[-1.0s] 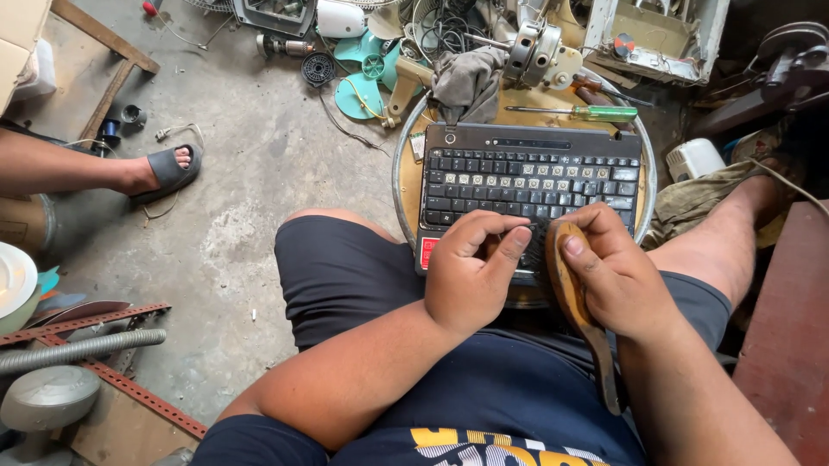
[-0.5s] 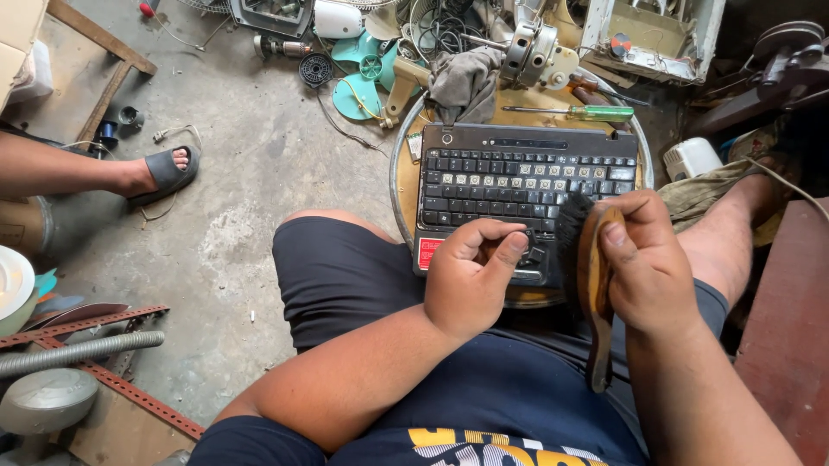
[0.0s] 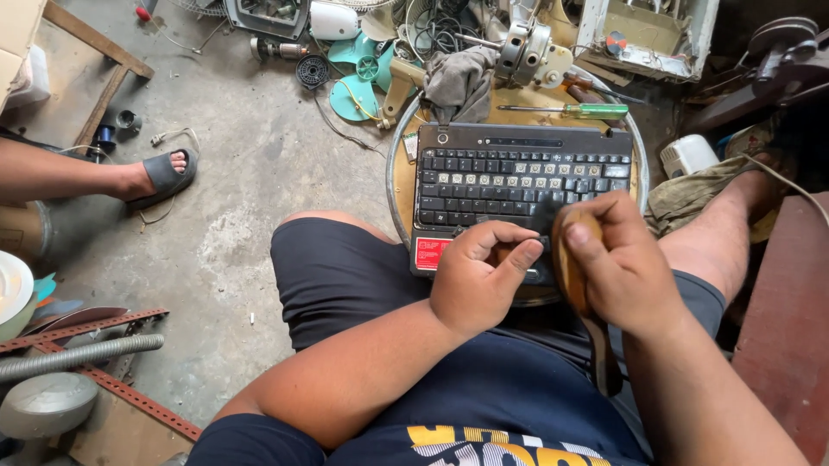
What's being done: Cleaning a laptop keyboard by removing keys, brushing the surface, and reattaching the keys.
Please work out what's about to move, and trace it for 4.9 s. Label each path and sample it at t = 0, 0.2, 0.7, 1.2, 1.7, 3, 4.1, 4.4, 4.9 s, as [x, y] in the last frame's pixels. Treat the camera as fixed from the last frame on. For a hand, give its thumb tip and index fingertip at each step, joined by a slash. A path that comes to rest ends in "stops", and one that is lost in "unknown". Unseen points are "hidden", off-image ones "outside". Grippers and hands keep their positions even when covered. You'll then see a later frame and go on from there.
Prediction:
wooden-handled brush with black bristles: [575, 278] [581, 283] [570, 263] [578, 270] [588, 253] [566, 252] [594, 281] [586, 304] [569, 290]
small black keycap: [539, 241] [532, 234] [535, 234] [528, 232] [535, 234] [528, 233] [533, 243] [540, 253] [538, 260]
left hand: [535, 249]/[530, 241] [523, 239]/[519, 234] [530, 234]/[528, 229] [524, 236]/[522, 233] [528, 236]/[529, 234] [520, 245]/[518, 238] [521, 256]/[523, 245] [530, 268]/[537, 252] [530, 276]/[531, 262]
right hand: [577, 231]/[575, 219] [589, 234]/[580, 227] [552, 246]/[566, 218] [563, 256]/[576, 228] [574, 236]/[590, 210] [557, 247]/[571, 219] [613, 232]/[603, 225] [599, 253]/[584, 236] [565, 272]/[571, 241]

